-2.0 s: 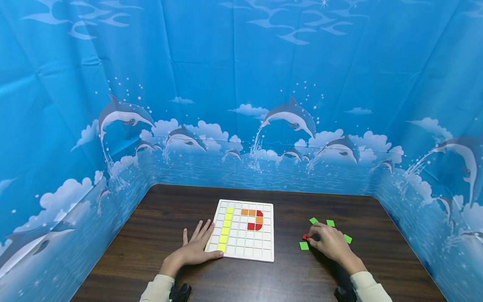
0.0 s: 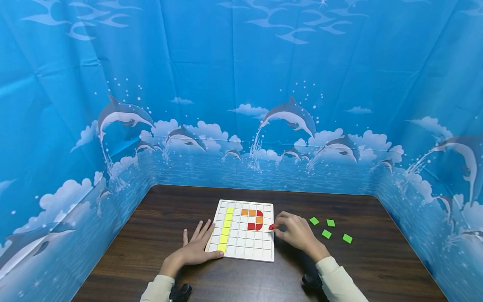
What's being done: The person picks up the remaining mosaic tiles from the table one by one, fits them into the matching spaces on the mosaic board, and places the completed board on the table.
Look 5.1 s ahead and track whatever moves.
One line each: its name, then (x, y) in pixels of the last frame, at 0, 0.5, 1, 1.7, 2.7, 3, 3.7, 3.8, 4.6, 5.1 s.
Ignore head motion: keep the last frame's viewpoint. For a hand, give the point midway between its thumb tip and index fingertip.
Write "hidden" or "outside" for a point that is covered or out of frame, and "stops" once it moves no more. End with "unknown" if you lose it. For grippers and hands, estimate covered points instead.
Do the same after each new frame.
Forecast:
red quarter-circle mosaic tile: (272, 226) (264, 225) (252, 224) (242, 225) stops
right hand: (269, 231) (259, 229) (248, 227) (238, 227) (239, 229) (240, 228) (254, 230) (257, 230) (288, 235) (298, 247)

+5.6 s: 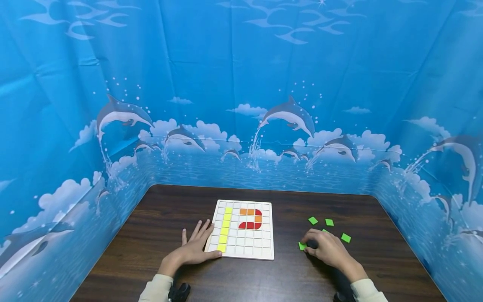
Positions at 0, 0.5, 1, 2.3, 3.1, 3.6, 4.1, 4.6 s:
green square mosaic tile: (303, 246) (302, 246) (300, 245) (271, 236) (257, 233) (249, 233) (244, 233) (241, 233)
right hand: (297, 248) (299, 250) (296, 250) (268, 241) (253, 237) (245, 235) (238, 235) (235, 235)

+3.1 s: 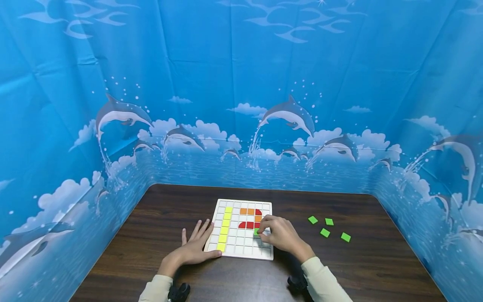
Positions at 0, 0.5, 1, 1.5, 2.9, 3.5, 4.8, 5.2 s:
green square mosaic tile: (257, 232) (249, 232) (244, 232) stops
right hand: (253, 237) (245, 235) (238, 235) (235, 235) (240, 236) (258, 232) (308, 223) (308, 224)

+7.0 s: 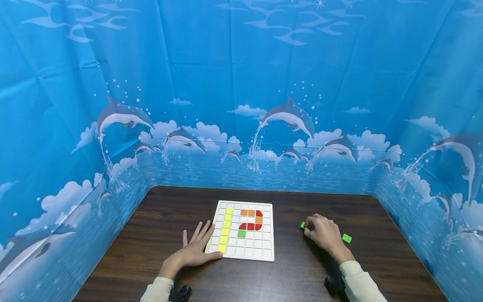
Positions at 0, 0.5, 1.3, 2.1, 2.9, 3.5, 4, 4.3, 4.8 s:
green square mosaic tile: (303, 225) (294, 227) (273, 233) (253, 240) (242, 242) stops
right hand: (300, 229) (290, 233) (270, 238) (249, 243) (237, 245) (236, 245) (238, 246) (241, 245) (257, 242)

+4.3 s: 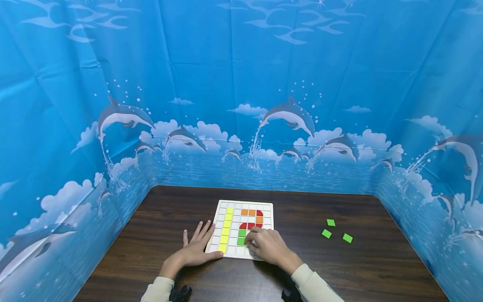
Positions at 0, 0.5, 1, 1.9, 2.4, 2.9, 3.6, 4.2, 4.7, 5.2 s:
green square mosaic tile: (327, 233) (327, 233) (327, 233) (326, 234) (326, 234) (325, 234) (324, 234) (316, 234) (305, 236) (293, 236)
right hand: (241, 245) (257, 241) (278, 235) (318, 234) (321, 239) (321, 240) (319, 239) (312, 239) (301, 240) (290, 240)

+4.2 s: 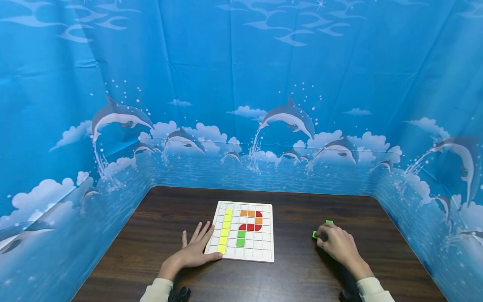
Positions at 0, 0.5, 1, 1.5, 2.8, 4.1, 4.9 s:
green square mosaic tile: (315, 235) (304, 237) (292, 237) (280, 237) (246, 246) (239, 250) (238, 253)
right hand: (311, 240) (300, 241) (289, 242) (277, 243) (244, 251) (233, 254) (235, 260)

